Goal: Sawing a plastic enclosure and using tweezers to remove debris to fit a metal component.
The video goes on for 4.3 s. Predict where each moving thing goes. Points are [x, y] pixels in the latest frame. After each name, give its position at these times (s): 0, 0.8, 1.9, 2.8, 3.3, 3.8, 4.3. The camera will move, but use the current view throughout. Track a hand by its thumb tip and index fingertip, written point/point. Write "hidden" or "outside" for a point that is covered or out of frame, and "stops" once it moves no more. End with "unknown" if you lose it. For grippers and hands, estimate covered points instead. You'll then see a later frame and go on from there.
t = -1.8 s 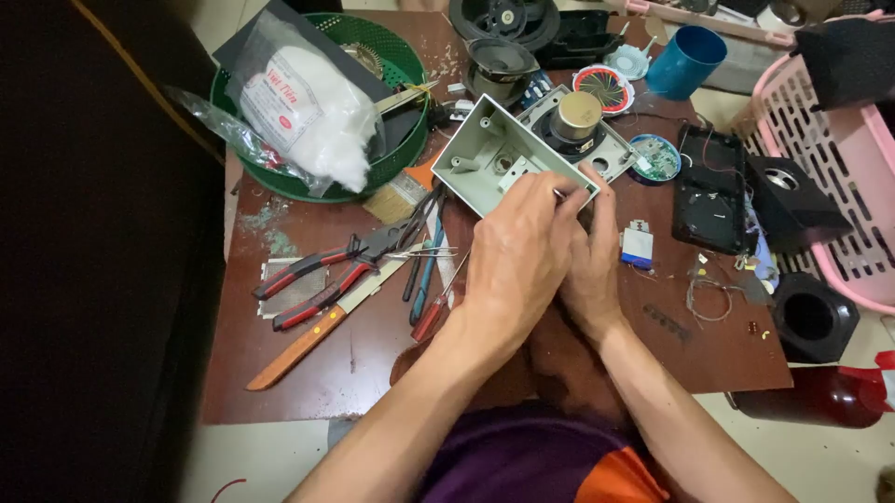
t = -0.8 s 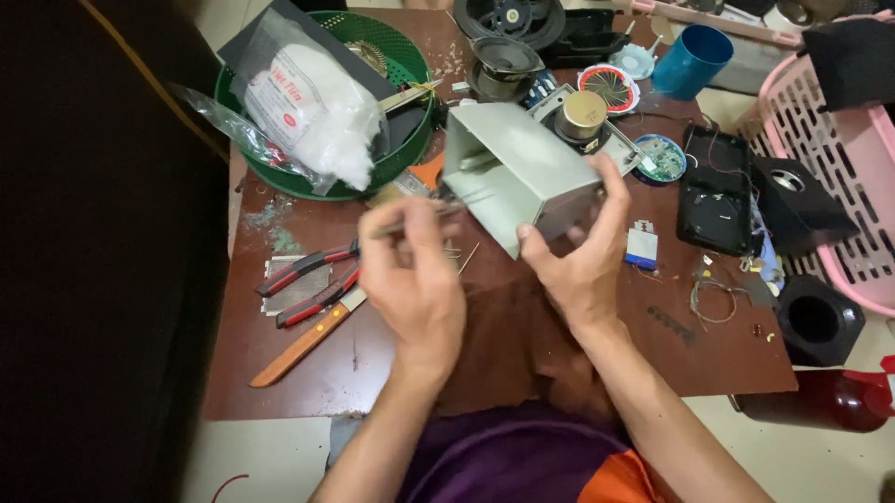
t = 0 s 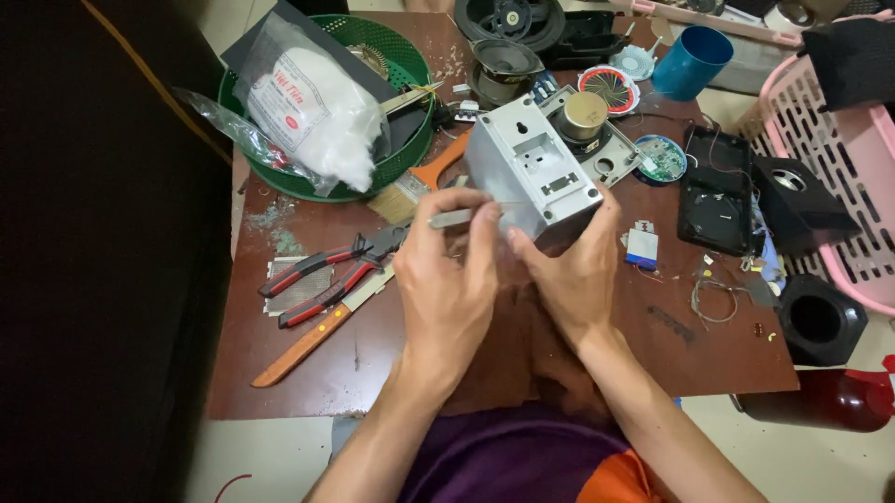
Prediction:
metal tweezers: [466, 215] [511, 249] [520, 245] hidden hidden [533, 238] hidden
left hand: [494, 206]/[485, 198] [537, 240]/[534, 228] [554, 241]/[529, 221] [536, 230]/[528, 230] [527, 226]/[523, 220] [538, 241]/[539, 230] [537, 226]/[537, 224]
right hand: [499, 236]/[589, 180] [531, 233]/[602, 174] [506, 233]/[589, 178] [507, 231]/[584, 177] [507, 229]/[593, 177] [507, 236]/[590, 180] [526, 225]/[594, 177]

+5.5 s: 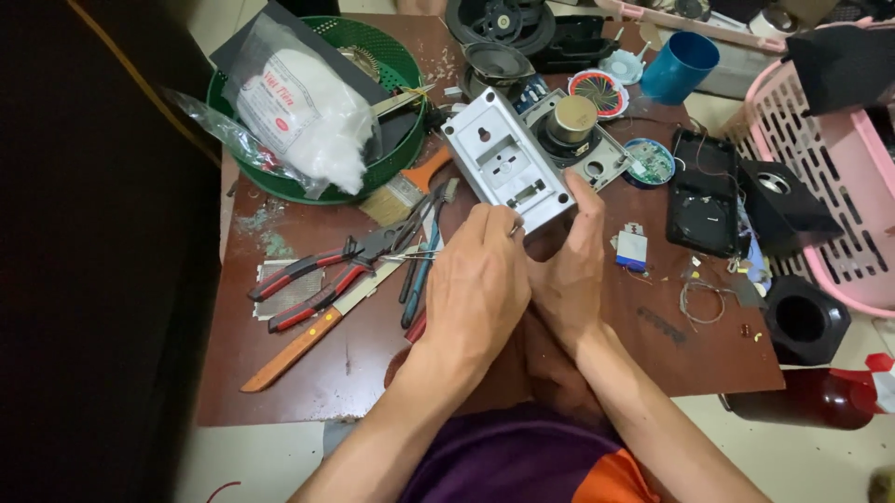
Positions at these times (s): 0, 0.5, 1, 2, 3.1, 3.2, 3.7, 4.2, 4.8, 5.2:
grey plastic speaker enclosure: [509, 165] [508, 165] [500, 167] [500, 166] [491, 175] [489, 176] [487, 176] [495, 172] [487, 176] [486, 178]
metal tweezers: [512, 231] [513, 237] [501, 253] [491, 237] [456, 239] [454, 237] [439, 242] [465, 250] [447, 245] [437, 248]
left hand: [514, 232]/[515, 229] [509, 229]/[513, 229] [498, 234]/[510, 238] [510, 240]/[507, 241] [484, 250]/[484, 251] [482, 255]/[483, 256] [461, 250]/[466, 246] [489, 253]/[492, 251] [479, 262]/[475, 265] [470, 264]/[465, 266]
right hand: [505, 228]/[570, 175] [502, 229]/[569, 176] [500, 229]/[562, 177] [500, 228]/[561, 178] [482, 249]/[538, 183] [479, 249]/[536, 183] [484, 246]/[538, 181] [486, 239]/[535, 181] [486, 247]/[524, 186] [488, 249]/[526, 188]

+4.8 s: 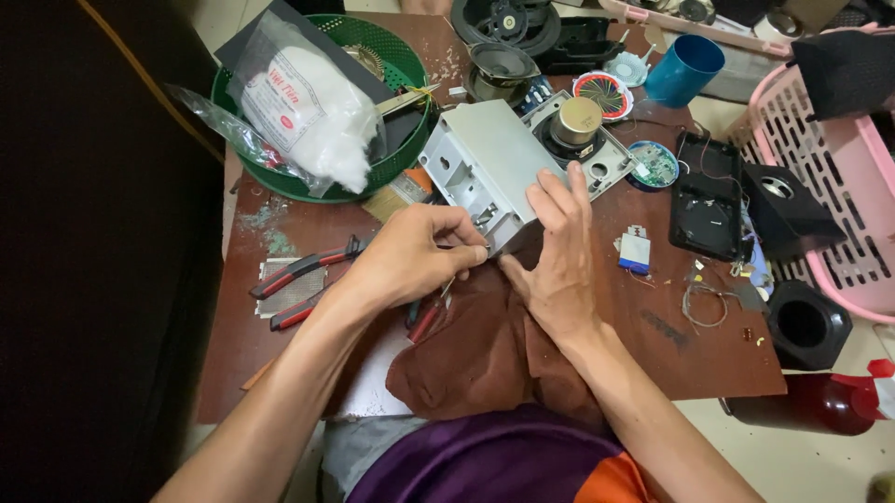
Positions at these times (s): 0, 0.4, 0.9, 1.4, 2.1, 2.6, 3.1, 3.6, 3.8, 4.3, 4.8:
metal tweezers: [450, 243] [440, 245] [439, 242] [471, 249] [445, 239] [445, 243] [461, 238] [473, 245] [477, 247] [464, 234] [464, 245]
left hand: [482, 260]/[479, 263] [474, 262]/[468, 264] [448, 254]/[450, 250] [488, 250]/[493, 253] [473, 254]/[472, 258] [447, 250]/[446, 254] [458, 243]/[465, 250] [497, 249]/[494, 253] [497, 251]/[497, 254] [486, 248]/[488, 252] [483, 256]/[486, 262]
right hand: [489, 245]/[529, 184] [491, 247]/[530, 186] [504, 239]/[551, 175] [491, 246]/[540, 180] [487, 251]/[534, 183] [496, 241]/[537, 181] [494, 240]/[558, 171] [493, 240]/[547, 175] [489, 243]/[544, 178] stops

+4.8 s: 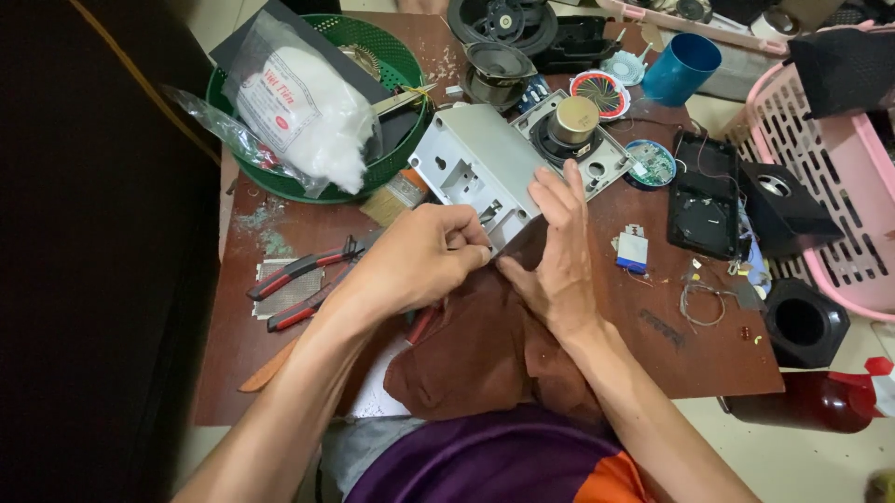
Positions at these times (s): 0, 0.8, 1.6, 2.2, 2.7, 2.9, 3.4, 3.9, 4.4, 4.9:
grey plastic speaker enclosure: [481, 175] [479, 181] [493, 171] [492, 170] [493, 169] [498, 167] [524, 168] stops
left hand: [478, 258]/[480, 264] [461, 267]/[459, 273] [438, 246]/[445, 249] [447, 247]/[450, 241] [434, 240]/[439, 239] [427, 237]/[432, 235] [433, 240]/[440, 239] [438, 237]/[440, 240] [445, 242]/[447, 245] [446, 249]/[448, 258]
right hand: [489, 250]/[531, 179] [482, 257]/[529, 184] [486, 244]/[554, 169] [483, 244]/[554, 169] [484, 242]/[554, 169] [487, 242]/[561, 167] [519, 241]/[547, 195] [647, 210]/[622, 245] [640, 220]/[632, 209] [711, 229]/[716, 209]

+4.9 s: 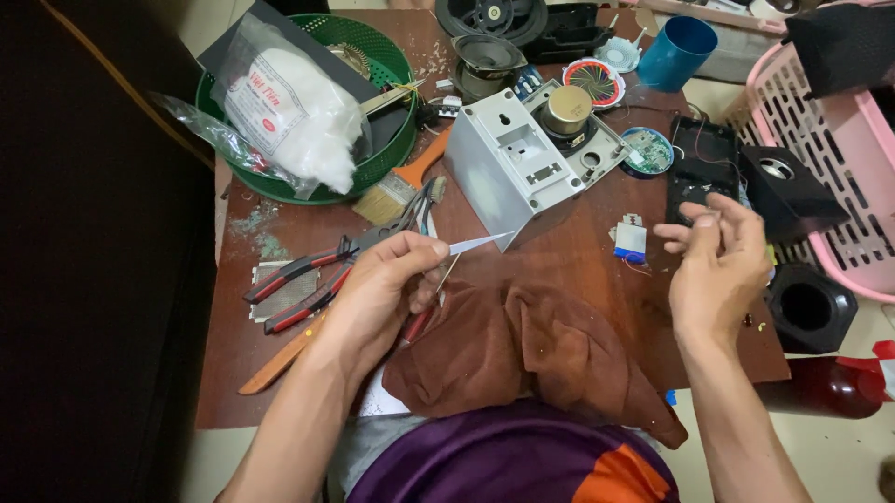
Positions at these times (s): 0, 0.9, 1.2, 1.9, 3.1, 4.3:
grey plastic speaker enclosure: [513, 165] [513, 165] [513, 165] [513, 165] [486, 156] [481, 170]
metal tweezers: [456, 247] [495, 241] [497, 244] [493, 258] [547, 196] hidden
left hand: [437, 250]/[439, 258] [487, 238]/[496, 230] [492, 244]/[500, 236] [491, 256]/[490, 259] [533, 204]/[523, 205] [521, 222]/[517, 228]
right hand: [708, 222]/[713, 201] [568, 246]/[572, 229] [562, 244]/[564, 235] [539, 263]/[544, 260] [499, 233]/[556, 177] [492, 233]/[542, 175]

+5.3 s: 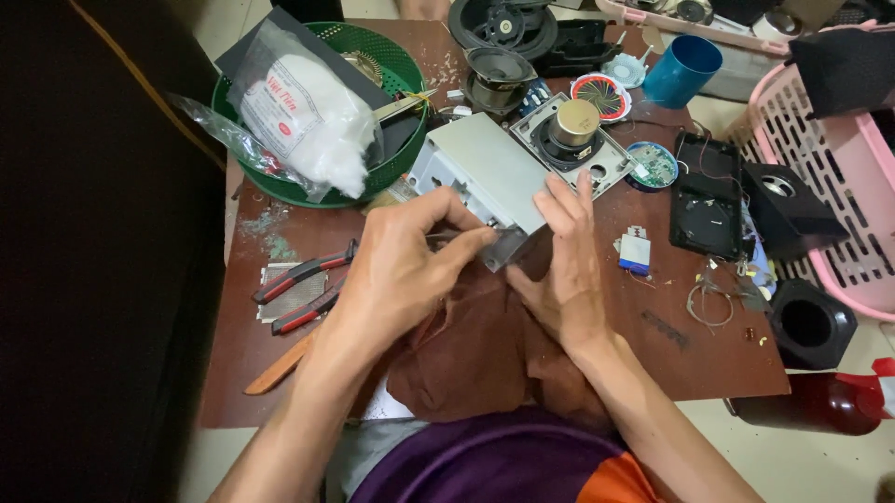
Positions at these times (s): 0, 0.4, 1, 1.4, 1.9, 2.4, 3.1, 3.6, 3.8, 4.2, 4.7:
metal tweezers: [454, 235] [500, 239] [477, 252] [458, 251] [452, 241] [485, 220] hidden hidden hidden [504, 198] [492, 195]
left hand: [481, 238]/[481, 239] [531, 240]/[517, 236] [503, 256]/[501, 262] [480, 254]/[479, 257] [478, 249]/[479, 233] [501, 220]/[512, 201] [530, 210]/[556, 208] [545, 196]/[546, 191] [545, 200]/[544, 198] [510, 196]/[518, 187] [480, 194]/[490, 183]
right hand: [497, 258]/[536, 185] [497, 248]/[540, 189] [504, 259]/[526, 198] [504, 253]/[536, 191] [507, 254]/[565, 170] [505, 261]/[562, 178] [506, 257]/[564, 183] [499, 256]/[558, 176] stops

